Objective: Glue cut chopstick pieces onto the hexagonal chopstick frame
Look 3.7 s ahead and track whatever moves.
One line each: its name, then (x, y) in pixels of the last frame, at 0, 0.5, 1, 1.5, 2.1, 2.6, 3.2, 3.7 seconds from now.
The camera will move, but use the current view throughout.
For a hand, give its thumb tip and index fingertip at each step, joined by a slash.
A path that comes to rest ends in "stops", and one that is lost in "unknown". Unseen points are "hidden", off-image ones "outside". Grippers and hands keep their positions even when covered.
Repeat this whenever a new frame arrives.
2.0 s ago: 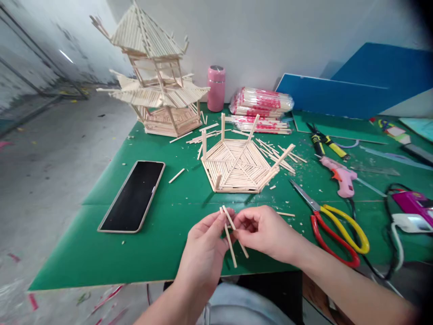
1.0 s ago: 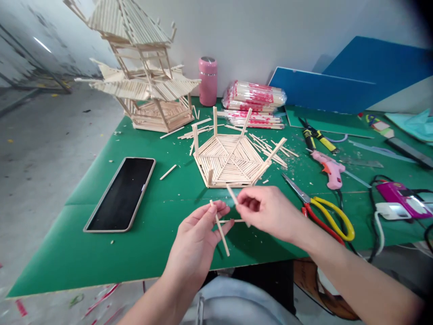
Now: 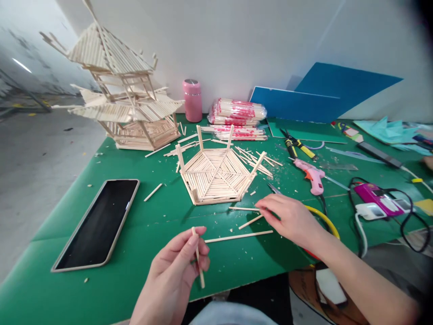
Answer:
cut chopstick piece: (198, 258) (233, 246) (216, 226) (214, 222) (210, 226) (220, 230) (227, 237) (226, 242)
pink hot glue gun: (311, 173) (311, 173) (311, 173) (308, 173) (297, 172) (297, 172) (309, 173) (333, 166)
left hand: (199, 234)/(206, 231) (233, 251)/(238, 252) (200, 230)/(216, 222) (202, 227)/(216, 215) (209, 236)/(220, 222) (215, 232)/(221, 227) (212, 243)/(225, 235) (232, 226)/(239, 239)
right hand: (264, 210)/(257, 210) (249, 246)/(240, 246) (296, 176)/(296, 170) (306, 180)/(315, 186) (233, 221)/(227, 221) (230, 231)/(227, 236) (307, 181)/(316, 176) (325, 179)/(329, 181)

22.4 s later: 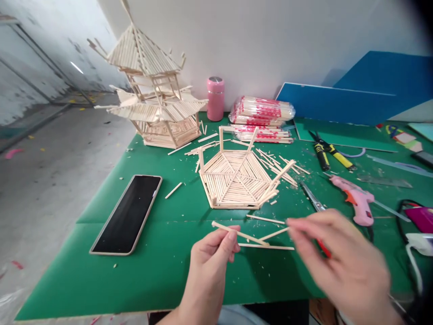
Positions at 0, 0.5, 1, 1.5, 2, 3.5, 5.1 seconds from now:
cut chopstick piece: (241, 235) (240, 228) (262, 152) (237, 204) (237, 204) (233, 205) (231, 207)
left hand: (236, 231)/(241, 237) (237, 233)/(245, 246) (213, 231)/(215, 226) (216, 207)/(216, 199) (210, 209)/(217, 198) (211, 205)/(217, 199) (209, 208)/(216, 201)
right hand: (302, 236)/(294, 227) (249, 231)/(244, 236) (267, 158)/(264, 159) (242, 181)/(241, 187) (241, 185)/(243, 192) (239, 193)/(241, 196) (237, 193)/(242, 192)

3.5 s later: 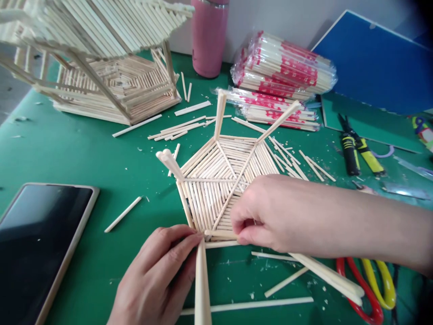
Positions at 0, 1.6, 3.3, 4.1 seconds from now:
cut chopstick piece: (231, 236) (229, 245) (253, 243) (253, 243)
left hand: (196, 259)/(208, 242) (192, 258)/(205, 244) (198, 256)/(206, 237) outside/(292, 314)
right hand: (250, 235)/(255, 246) (248, 242)/(262, 250) (381, 197)/(346, 172) (316, 252)/(312, 234)

